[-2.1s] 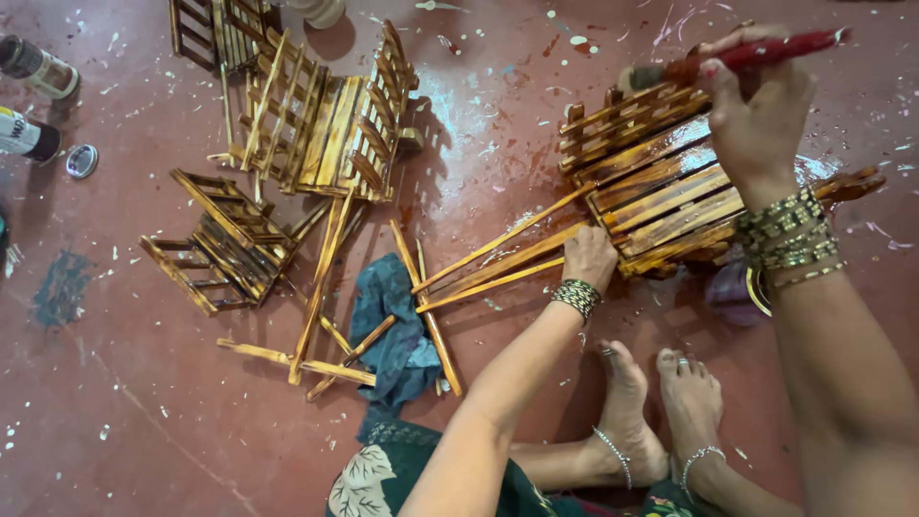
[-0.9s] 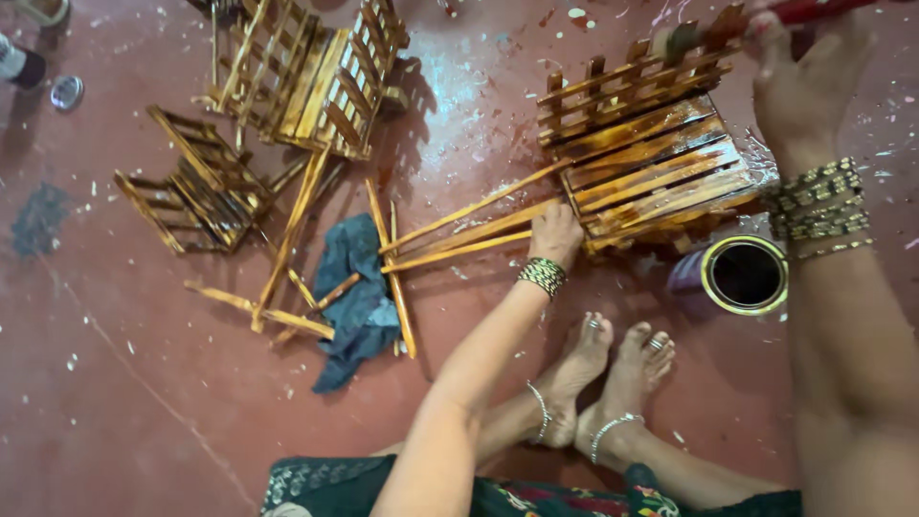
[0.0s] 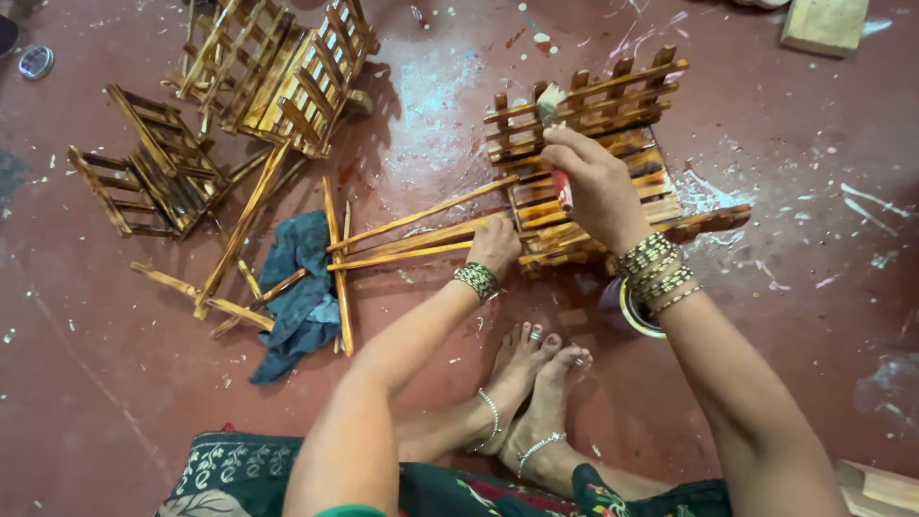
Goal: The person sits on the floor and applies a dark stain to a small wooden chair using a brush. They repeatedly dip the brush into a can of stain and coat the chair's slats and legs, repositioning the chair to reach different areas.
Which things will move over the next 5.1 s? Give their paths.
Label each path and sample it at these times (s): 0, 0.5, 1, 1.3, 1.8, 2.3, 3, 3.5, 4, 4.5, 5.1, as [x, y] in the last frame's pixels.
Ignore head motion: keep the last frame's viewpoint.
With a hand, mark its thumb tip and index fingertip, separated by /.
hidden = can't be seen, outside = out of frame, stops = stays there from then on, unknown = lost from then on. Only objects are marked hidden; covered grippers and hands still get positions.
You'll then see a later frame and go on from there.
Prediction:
red-handled paintbrush: [557, 151] [676, 85] [688, 38] outside [504, 134] [691, 94] [472, 158] [614, 101] [624, 108] [608, 119] [485, 164]
slatted wooden chair-like cart with long poles: [592, 190] [562, 197] [563, 185] stops
left hand: [512, 236]/[511, 231] [496, 237]/[496, 231] [495, 228]/[492, 223] [489, 229]/[486, 225] [491, 225]/[487, 219] [497, 234]/[495, 228] stops
right hand: [568, 165]/[555, 152] [665, 82]/[675, 74] [683, 34]/[691, 24] [735, 2]/outside [502, 152]/[490, 135] [688, 95]/[690, 82] [475, 179]/[463, 168] [609, 97]/[619, 91] [611, 105]/[608, 97] [601, 124]/[600, 114] [487, 182]/[472, 169]

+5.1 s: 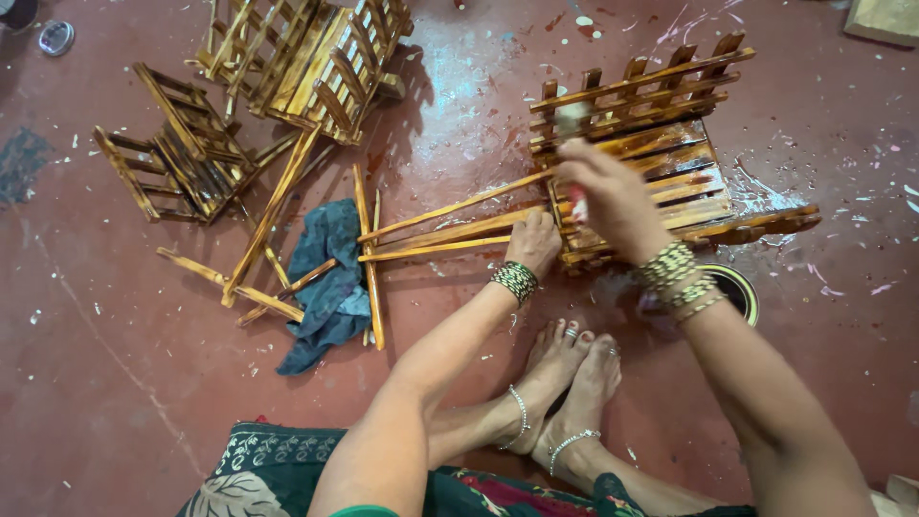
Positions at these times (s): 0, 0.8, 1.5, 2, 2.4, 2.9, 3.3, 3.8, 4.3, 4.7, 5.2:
red-handled paintbrush: [574, 165] [764, 98] [532, 180] [752, 105] [561, 171] [697, 122] [659, 141] [672, 146] [658, 164] [632, 167] [612, 165]
right hand: [573, 184]/[561, 170] [748, 110]/[755, 95] [539, 201]/[523, 174] [744, 112]/[747, 103] [563, 190]/[546, 175] [690, 124]/[689, 115] [670, 162]/[646, 144] [669, 161]/[660, 148] [675, 193]/[649, 173] [649, 190]/[624, 175] [617, 183]/[605, 172]

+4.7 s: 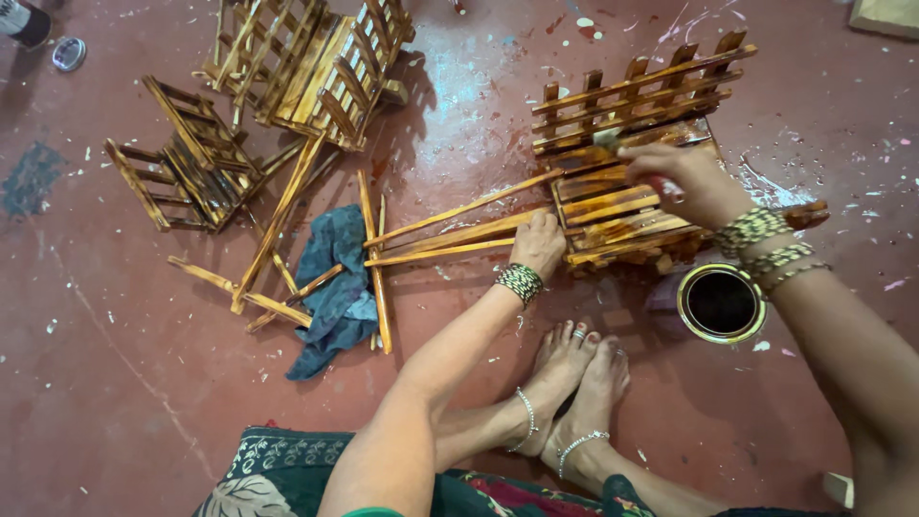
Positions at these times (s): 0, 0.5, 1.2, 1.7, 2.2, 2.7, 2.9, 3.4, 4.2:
red-handled paintbrush: [639, 167] [618, 165] [598, 156] [551, 181] [796, 123] [638, 159] [699, 148] [778, 106] [826, 70]
right hand: [656, 189]/[631, 175] [624, 183]/[611, 172] [598, 175]/[588, 163] [571, 208]/[550, 199] [775, 130]/[771, 126] [637, 175]/[619, 158] [679, 157]/[671, 148] [762, 100]/[761, 91] [829, 53]/[851, 43]

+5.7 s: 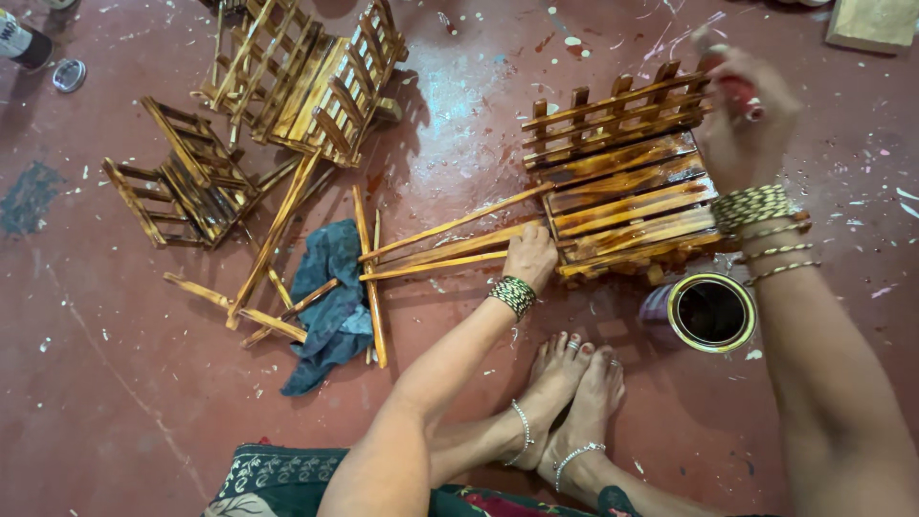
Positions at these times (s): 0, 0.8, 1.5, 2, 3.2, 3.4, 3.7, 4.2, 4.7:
red-handled paintbrush: [732, 86] [710, 103] [721, 92] [732, 122] [766, 131] [802, 103] [717, 146] [811, 130] [782, 107]
right hand: [706, 84]/[709, 76] [695, 100]/[709, 88] [698, 103]/[704, 90] [712, 130]/[717, 118] [748, 140]/[753, 132] [777, 118]/[779, 114] [702, 153]/[706, 142] [811, 108]/[845, 102] [770, 94]/[778, 84]

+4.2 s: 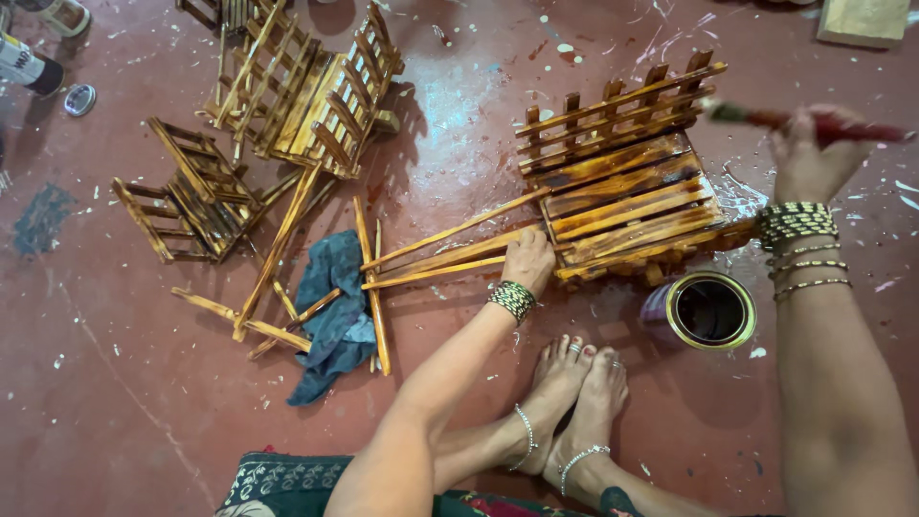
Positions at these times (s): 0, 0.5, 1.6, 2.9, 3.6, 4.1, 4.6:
red-handled paintbrush: [801, 124] [771, 102] [700, 127] [579, 198] [739, 150] [630, 182] [708, 160]
right hand: [800, 102]/[834, 94] [758, 89]/[765, 79] [686, 131]/[685, 122] [584, 209]/[577, 203] [729, 160]/[735, 156] [626, 182]/[630, 179] [700, 154]/[733, 161]

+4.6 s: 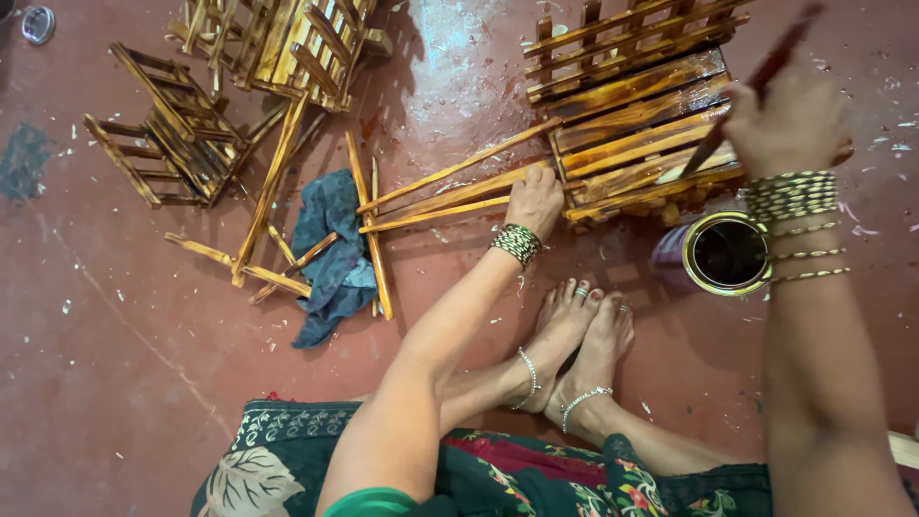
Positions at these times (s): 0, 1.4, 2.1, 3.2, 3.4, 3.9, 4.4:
red-handled paintbrush: [744, 98] [615, 110] [617, 114] [565, 131] [526, 138] [507, 125] [382, 188]
slatted wooden chair-like cart with long poles: [646, 126] [640, 124] [643, 122] [638, 115] [638, 115] [619, 105] [611, 115]
left hand: [557, 189]/[554, 183] [556, 189]/[553, 183] [551, 169]/[549, 148] [445, 37]/[470, 42] [448, 0]/[469, 34] [339, 51]/[370, 73] [347, 87]/[373, 103]
right hand: [737, 91]/[772, 99] [603, 118]/[604, 106] [602, 132]/[604, 117] [562, 135]/[563, 124] [523, 142]/[519, 131] [501, 128]/[503, 116] [385, 198]/[377, 187]

